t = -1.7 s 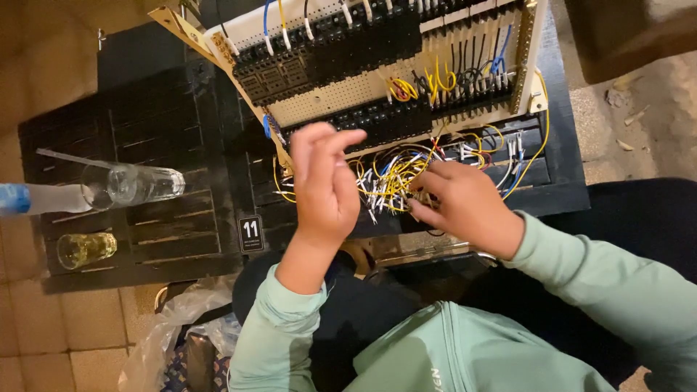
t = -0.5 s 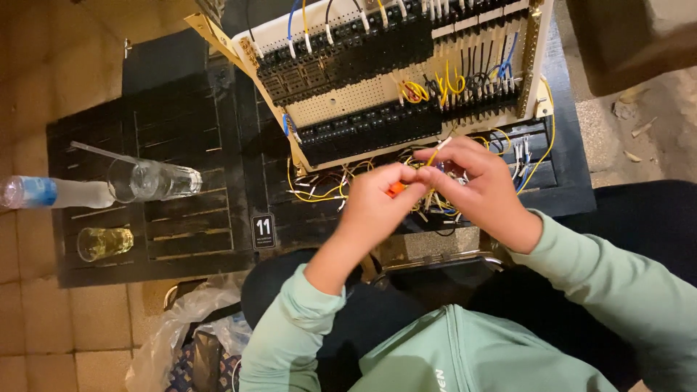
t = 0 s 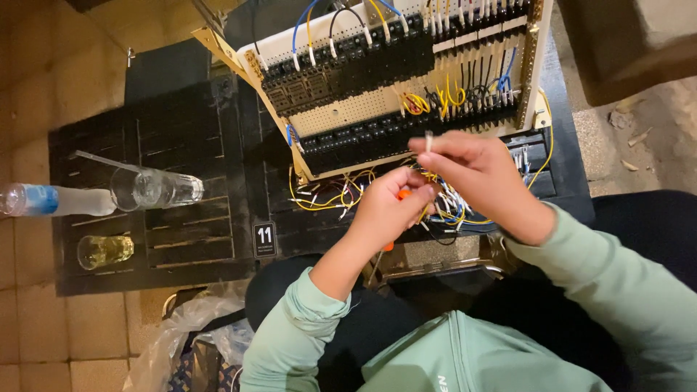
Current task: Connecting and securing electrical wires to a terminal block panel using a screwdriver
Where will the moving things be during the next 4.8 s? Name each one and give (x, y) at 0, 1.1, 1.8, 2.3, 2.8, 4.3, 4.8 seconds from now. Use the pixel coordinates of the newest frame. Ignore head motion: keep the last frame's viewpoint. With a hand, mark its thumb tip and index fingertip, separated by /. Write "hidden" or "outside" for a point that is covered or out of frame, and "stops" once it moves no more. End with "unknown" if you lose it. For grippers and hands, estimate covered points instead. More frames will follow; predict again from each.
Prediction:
orange and blue screwdriver: (396, 212) (383, 172) (383, 176) (350, 172) (348, 124) (406, 142) (319, 170)
short yellow wire with white ends: (426, 161) (396, 98) (393, 96) (392, 91) hidden hidden (386, 122)
left hand: (432, 190)/(432, 186) (390, 164)/(397, 157) (389, 167)/(394, 159) (361, 183)/(359, 131) (354, 147)/(334, 142) (437, 197)/(436, 203) (274, 157)/(288, 138)
right hand: (420, 157)/(414, 149) (390, 102)/(394, 98) (392, 97)/(391, 98) (394, 96)/(393, 97) (389, 96)/(397, 95) (385, 112)/(398, 94) (388, 154)/(384, 127)

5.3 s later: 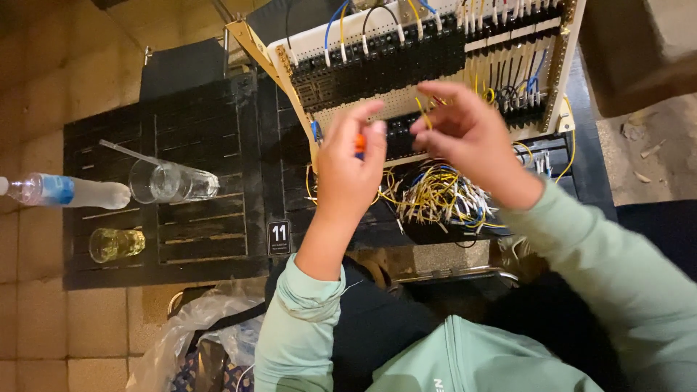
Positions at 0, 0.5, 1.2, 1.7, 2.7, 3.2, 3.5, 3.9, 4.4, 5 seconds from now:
orange and blue screwdriver: (359, 145) (394, 146) (396, 125) (396, 134) (396, 151) (382, 127) (380, 144) (381, 151) (376, 119) (379, 110)
short yellow wire with white ends: (424, 113) (422, 107) (429, 111) (423, 127) (424, 113) (416, 91) (409, 90) (409, 93) (413, 89) (409, 98)
left hand: (373, 123)/(378, 106) (416, 139)/(417, 132) (416, 108)/(418, 97) (413, 123)/(409, 101) (422, 138)/(426, 137) (413, 105)/(416, 103) (407, 101)/(411, 102) (405, 105)/(409, 104) (398, 98)/(404, 84) (407, 92)/(410, 88)
right hand: (420, 141)/(422, 82) (413, 129)/(414, 91) (424, 102)/(425, 86) (414, 108)/(419, 95) (422, 97)/(430, 101) (424, 84)/(424, 89) (418, 130)/(415, 84) (436, 114)/(426, 106) (421, 90)/(427, 88) (418, 95)/(427, 84)

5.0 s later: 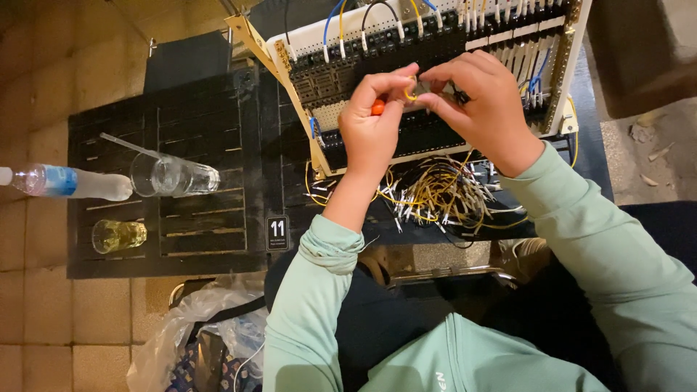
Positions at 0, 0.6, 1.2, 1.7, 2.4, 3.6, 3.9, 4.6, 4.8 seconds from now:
orange and blue screwdriver: (378, 108) (379, 107) (386, 110) (382, 115) (381, 129) hidden hidden (397, 119) (399, 118)
short yellow wire with white ends: (408, 96) (409, 91) (416, 94) (410, 108) (420, 108) (420, 100) (421, 97) (409, 110) (416, 108)
left hand: (407, 90)/(410, 86) (404, 84)/(411, 78) (409, 88)/(418, 78) (410, 102)/(414, 97) (414, 116)/(412, 97) (412, 99)/(423, 86) (409, 94)/(413, 84) (404, 105)/(420, 85) (416, 106)/(420, 84)
right hand: (418, 93)/(428, 82) (417, 94)/(420, 93) (415, 93)/(421, 92) (419, 98)/(424, 101) (423, 106)/(435, 106) (421, 105)/(427, 100) (418, 99)/(427, 99) (416, 112)/(415, 107) (423, 112)/(421, 104)

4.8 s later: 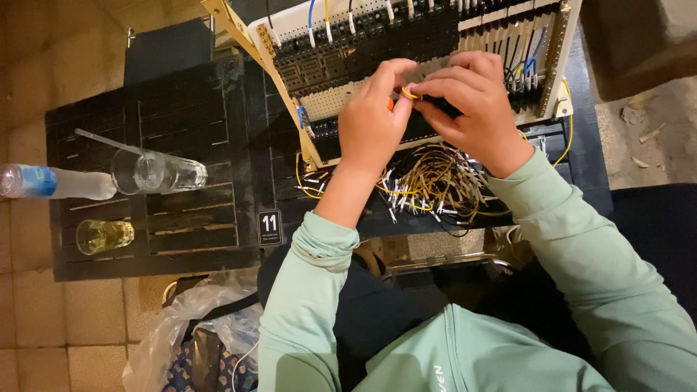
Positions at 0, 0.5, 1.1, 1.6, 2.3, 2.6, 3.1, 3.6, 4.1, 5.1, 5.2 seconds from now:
orange and blue screwdriver: (390, 105) (381, 109) (377, 120) (374, 128) (376, 108) (378, 107) (376, 104) (380, 101) (372, 112) (395, 113) (396, 111)
short yellow wire with white ends: (407, 94) (415, 74) (410, 105) (417, 95) (414, 74) (414, 66) (416, 67) (407, 81) (412, 75) (411, 85) (414, 90)
left hand: (407, 92)/(411, 69) (415, 99)/(418, 73) (407, 135)/(414, 128) (402, 122)/(401, 109) (405, 93)/(405, 89) (415, 86)/(408, 90) (393, 76)/(399, 68) (399, 83)/(410, 72) (391, 92)/(400, 84) (412, 98)/(413, 96) (410, 101)/(413, 96)
right hand: (414, 98)/(412, 89) (428, 73)/(429, 74) (407, 89)/(407, 81) (409, 67)/(410, 74) (420, 79)/(407, 66) (411, 78)/(411, 65) (405, 73)/(412, 75) (410, 87)/(401, 60) (402, 84)/(417, 75) (413, 91)/(420, 84) (418, 98)/(403, 66)

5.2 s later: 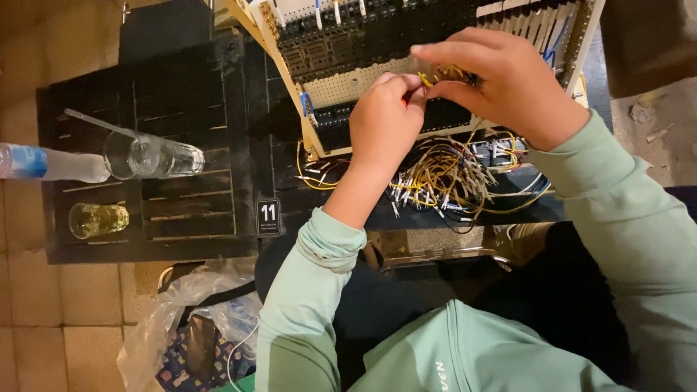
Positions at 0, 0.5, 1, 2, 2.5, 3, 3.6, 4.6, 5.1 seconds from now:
left hand: (420, 91)/(423, 87) (421, 97)/(427, 93) (425, 93)/(426, 92) (421, 86)/(424, 88) (421, 87)/(423, 91) (411, 93)/(426, 93) (420, 78)/(436, 62) (430, 79)/(429, 75) (420, 85)/(432, 58)
right hand: (430, 89)/(417, 54) (431, 96)/(431, 76) (438, 79)/(430, 63) (429, 76)/(425, 72) (429, 72)/(423, 65) (430, 93)/(425, 75) (428, 83)/(441, 72) (434, 63)/(445, 69) (441, 53)/(455, 75)

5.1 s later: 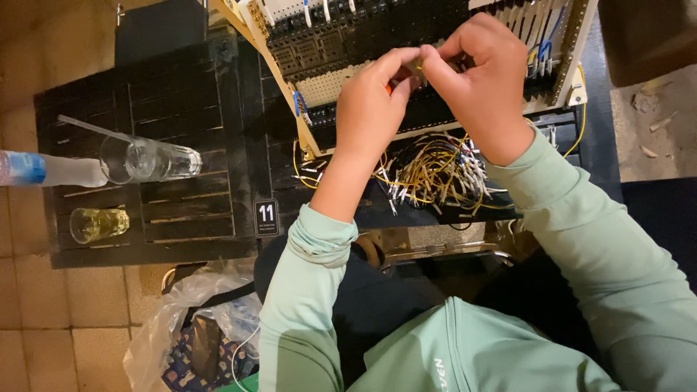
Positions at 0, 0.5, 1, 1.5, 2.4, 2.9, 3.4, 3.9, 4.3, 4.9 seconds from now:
orange and blue screwdriver: (389, 89) (392, 89) hidden hidden (345, 127) (414, 122) (438, 142) (440, 144) (433, 138) (340, 126)
short yellow wire with white ends: (419, 66) (420, 66) (422, 69) (423, 65) (433, 63) (433, 63) (433, 63) (430, 69) (434, 74) (440, 69)
left hand: (411, 81)/(423, 54) (415, 75)/(417, 59) (403, 84)/(419, 53) (410, 78)/(426, 49) (360, 129)/(354, 45) (417, 157)/(423, 145) (473, 194)/(496, 179) (460, 174)/(489, 180) (453, 179)/(464, 178) (359, 118)/(360, 95)
right hand: (431, 48)/(447, 70) (426, 63)/(438, 76) (427, 44)/(447, 65) (428, 57)/(447, 73) (447, 94)/(436, 44) (446, 78)/(421, 78) (442, 80)/(420, 69) (437, 85)/(436, 64) (434, 87)/(433, 65) (515, 151)/(524, 144)

